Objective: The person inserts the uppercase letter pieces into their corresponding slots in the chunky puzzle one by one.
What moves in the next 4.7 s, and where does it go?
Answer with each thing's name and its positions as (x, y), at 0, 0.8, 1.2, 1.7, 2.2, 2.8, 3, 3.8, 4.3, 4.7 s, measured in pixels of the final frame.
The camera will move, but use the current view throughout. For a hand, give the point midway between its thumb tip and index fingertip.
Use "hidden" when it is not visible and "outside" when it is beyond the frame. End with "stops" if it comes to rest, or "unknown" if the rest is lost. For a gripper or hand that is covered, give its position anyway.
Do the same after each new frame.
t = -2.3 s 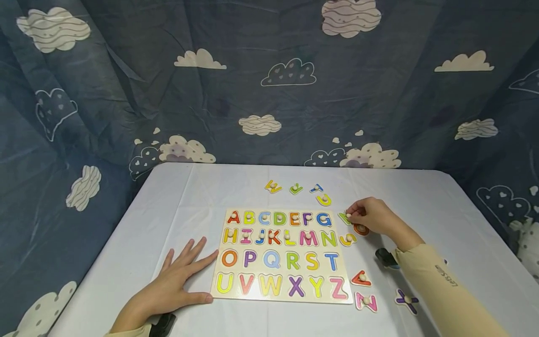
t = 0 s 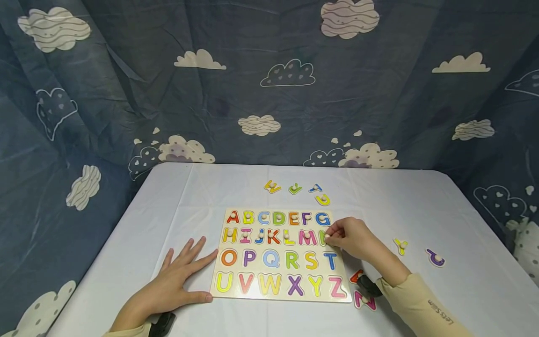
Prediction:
right hand: (332, 239) (341, 228) (357, 222) (370, 227) (367, 232) (370, 232) (370, 232) (367, 231) stops

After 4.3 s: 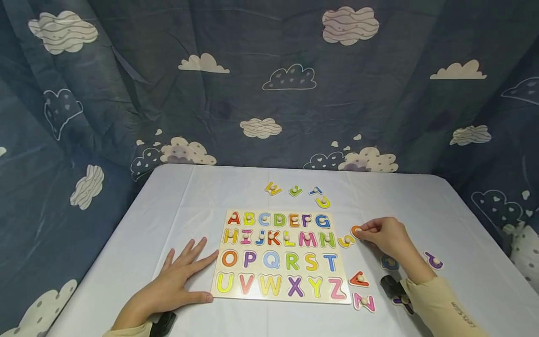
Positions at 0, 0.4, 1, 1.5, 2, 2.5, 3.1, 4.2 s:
orange letter O piece: (357, 231) (356, 229) (316, 235) (260, 247) (230, 257) stops
right hand: (365, 234) (363, 231) (323, 236) (268, 248) (242, 255) (237, 259) (236, 261) (282, 252)

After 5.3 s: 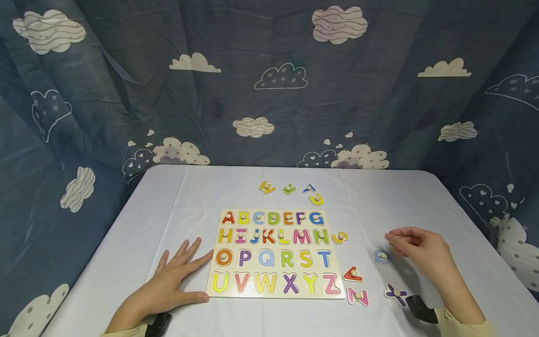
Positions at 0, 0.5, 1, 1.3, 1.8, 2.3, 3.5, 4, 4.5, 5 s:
purple letter P piece: (423, 254) (423, 254) (423, 254) (423, 253) (423, 252) (423, 252) (306, 249) (272, 251) (246, 256) (242, 257)
right hand: (394, 234) (435, 244) (443, 251) (435, 255) (434, 254) (433, 253) (316, 248) (283, 250) (259, 256) (252, 257)

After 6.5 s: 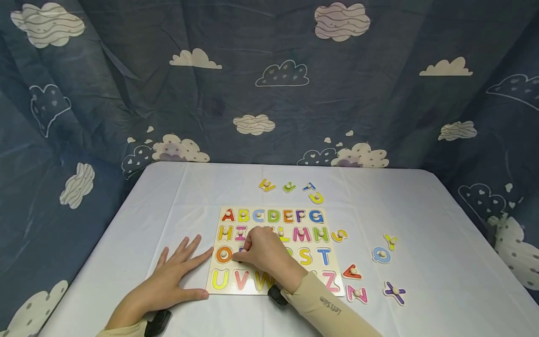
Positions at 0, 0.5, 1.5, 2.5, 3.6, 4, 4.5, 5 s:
light blue letter Q piece: (381, 255) (381, 255) hidden (380, 255) (377, 251) (376, 251) (368, 246) (328, 242)
right hand: (247, 256) (254, 254) (336, 233) (390, 251) (386, 250) (385, 252) (376, 246) (337, 244)

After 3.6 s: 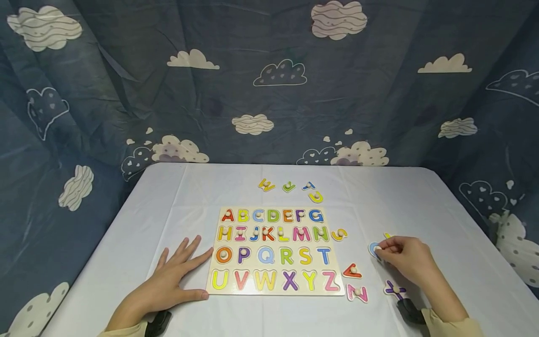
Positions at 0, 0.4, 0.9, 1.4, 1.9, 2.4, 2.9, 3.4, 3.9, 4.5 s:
light blue letter Q piece: (376, 250) (376, 250) (367, 245) (328, 241) (289, 248) (266, 252) stops
right hand: (386, 249) (385, 251) (376, 245) (336, 243) (298, 249) (276, 252) (272, 256) (273, 255) (274, 255) (290, 235)

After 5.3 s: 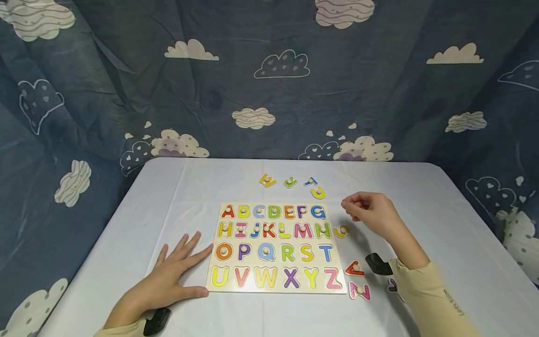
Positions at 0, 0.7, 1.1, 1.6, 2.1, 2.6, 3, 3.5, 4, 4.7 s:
green letter R piece: (291, 182) (291, 182) (291, 182) (289, 182) (288, 184) (288, 186) (288, 187) (292, 187) (306, 198) (297, 231)
right hand: (348, 206) (332, 195) (306, 183) (297, 183) (296, 185) (296, 187) (296, 187) (303, 187) (316, 197) (308, 231)

